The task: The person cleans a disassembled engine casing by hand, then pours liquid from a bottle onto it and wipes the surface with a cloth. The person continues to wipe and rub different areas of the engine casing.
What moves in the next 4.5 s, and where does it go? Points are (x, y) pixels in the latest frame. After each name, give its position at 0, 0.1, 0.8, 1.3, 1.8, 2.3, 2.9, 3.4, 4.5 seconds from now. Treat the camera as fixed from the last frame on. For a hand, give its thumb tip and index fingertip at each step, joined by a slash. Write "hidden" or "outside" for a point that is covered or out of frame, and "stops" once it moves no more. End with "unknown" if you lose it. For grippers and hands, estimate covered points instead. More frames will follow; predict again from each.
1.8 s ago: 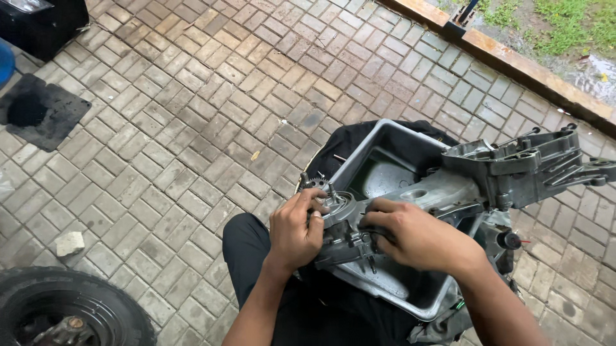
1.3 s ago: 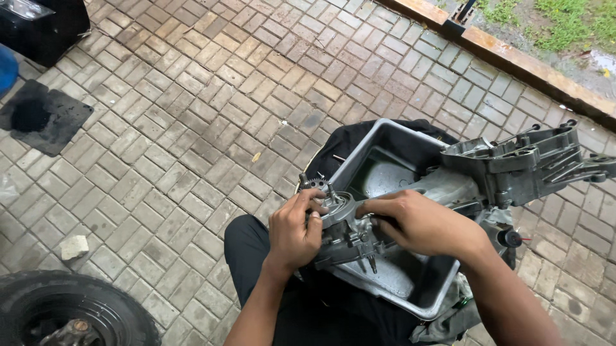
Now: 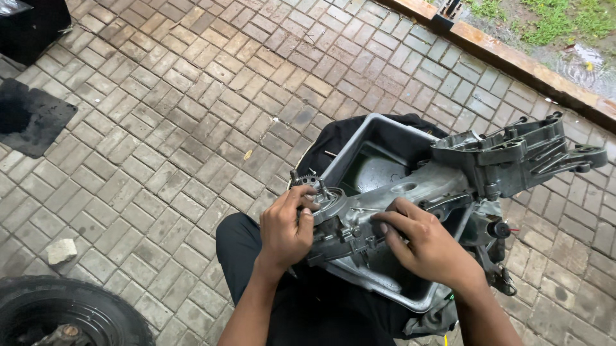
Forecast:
right hand: (383, 229)/(374, 218) (378, 224)/(364, 211) (367, 213)/(357, 225) (370, 213)/(357, 224) (369, 212)/(358, 224) (367, 216)/(356, 225) (367, 221)/(358, 226) (368, 216)/(361, 228) (365, 215)/(357, 225)

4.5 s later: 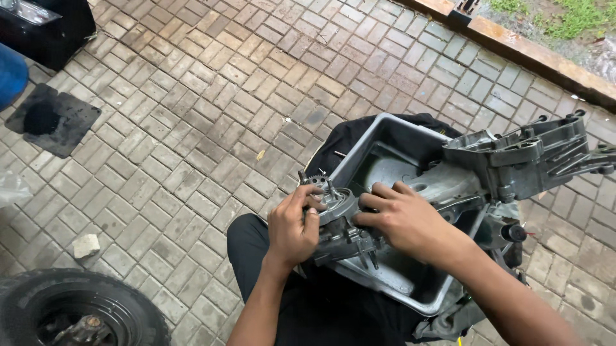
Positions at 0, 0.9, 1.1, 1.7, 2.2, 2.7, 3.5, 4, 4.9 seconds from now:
small dark scrubbing cloth: hidden hidden hidden hidden hidden hidden (385, 225) (386, 200) (383, 201)
right hand: (371, 217)/(363, 226) (374, 217)/(363, 227) (376, 215)/(365, 226) (369, 218)/(361, 223) (412, 201)/(402, 205) (373, 224)/(364, 227) (383, 211)/(377, 222) (378, 205)/(381, 207) (373, 208)/(377, 208)

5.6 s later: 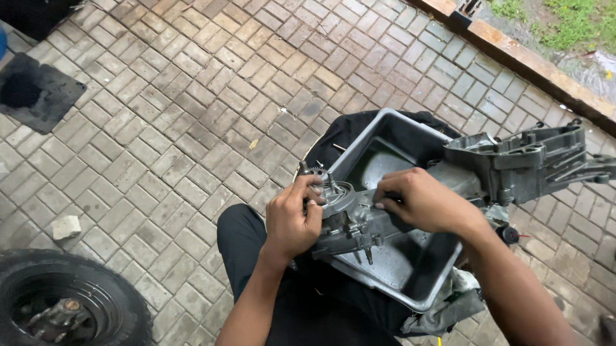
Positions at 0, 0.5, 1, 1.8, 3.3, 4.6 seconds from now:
grey metal engine casing: (439, 184) (438, 185) (435, 179) (426, 180) (434, 183) (428, 183)
small dark scrubbing cloth: (391, 198) (401, 196) (394, 214) hidden hidden (374, 197)
right hand: (379, 204)/(384, 205) (391, 200)/(393, 203) (395, 219)/(391, 214) (392, 211)/(386, 222) (379, 209)/(378, 215) (368, 207)/(362, 199)

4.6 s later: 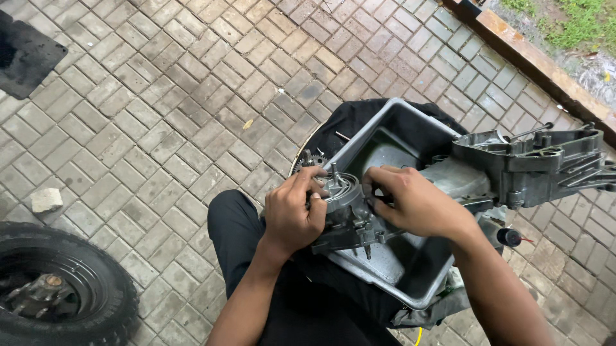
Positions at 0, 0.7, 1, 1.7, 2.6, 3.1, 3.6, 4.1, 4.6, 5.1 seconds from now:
grey metal engine casing: (443, 184) (441, 185) (441, 185) (442, 186) (442, 182) (440, 182) (439, 189) (455, 197) (456, 204) (451, 203)
plastic bottle of dark liquid with red nozzle: (498, 235) (498, 235) (498, 235) (498, 235) (498, 235) (498, 235) (498, 235) (498, 235) (504, 256) outside
small dark scrubbing cloth: (381, 193) (374, 188) (373, 186) (368, 184) (392, 186) (367, 184) (453, 214) (455, 285) hidden hidden
left hand: (316, 196)/(326, 177) (315, 197)/(326, 178) (315, 197)/(325, 176) (315, 198)/(324, 177) (316, 197)/(326, 177) (315, 196)/(326, 175) (314, 197)/(323, 179) (335, 209)/(327, 191) (317, 220)/(305, 195) (323, 267)/(291, 230)
right hand: (374, 204)/(369, 195) (371, 203)/(368, 187) (368, 201)/(367, 184) (370, 198)/(360, 176) (384, 199)/(378, 168) (367, 200)/(362, 177) (438, 227)/(460, 206) (437, 287)/(448, 280) (464, 237)/(499, 234) outside/(396, 313)

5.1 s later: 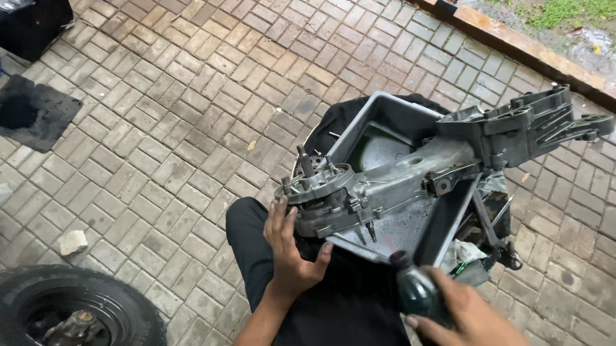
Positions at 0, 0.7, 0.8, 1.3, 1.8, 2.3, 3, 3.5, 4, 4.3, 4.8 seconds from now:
plastic bottle of dark liquid with red nozzle: (424, 300) (410, 292) (403, 299) (405, 300) (406, 299) (414, 307) (484, 312) (513, 305) (477, 304) (463, 299) (408, 289)
left hand: (330, 244)/(295, 211) (332, 241)/(306, 209) (332, 241)/(305, 209) (355, 255)/(351, 231) (378, 285)/(373, 264) (420, 308)/(406, 301) (431, 261)/(451, 260) (371, 272)/(373, 268) (322, 241)/(322, 234) (330, 239)/(325, 229) (325, 239)/(323, 231)
right hand: (407, 320)/(408, 283) (398, 296)/(412, 265) (389, 305)/(396, 273) (391, 301)/(397, 267) (386, 300)/(394, 271) (415, 317)/(410, 260) (433, 344)/(473, 255) (466, 303)/(498, 241) (455, 311)/(478, 243) (450, 308)/(474, 242) (434, 305)/(454, 237)

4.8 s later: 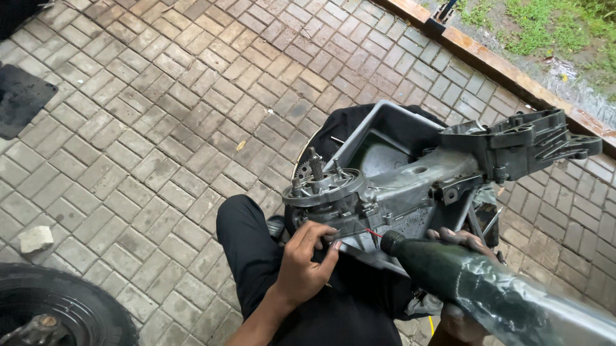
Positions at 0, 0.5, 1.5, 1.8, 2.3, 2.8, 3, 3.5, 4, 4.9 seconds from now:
plastic bottle of dark liquid with red nozzle: (491, 291) (471, 283) (454, 283) (459, 287) (443, 291) (436, 292) (448, 287) (475, 285) (476, 274) (496, 259)
left hand: (337, 242)/(335, 234) (324, 244)/(311, 228) (308, 241)/(298, 221) (306, 240)/(298, 221) (311, 243)/(299, 228) (305, 241)/(297, 228) (305, 241)/(298, 229) (315, 242)/(304, 229) (333, 248)/(325, 236) (369, 249)/(364, 232)
right hand: (456, 310)/(471, 243) (424, 302)/(442, 234) (401, 314)/(431, 234) (408, 313)/(441, 237) (399, 314)/(416, 243) (395, 314)/(411, 242) (408, 310)/(426, 240) (436, 306)/(455, 240) (447, 295)/(455, 230) (535, 269)/(488, 234)

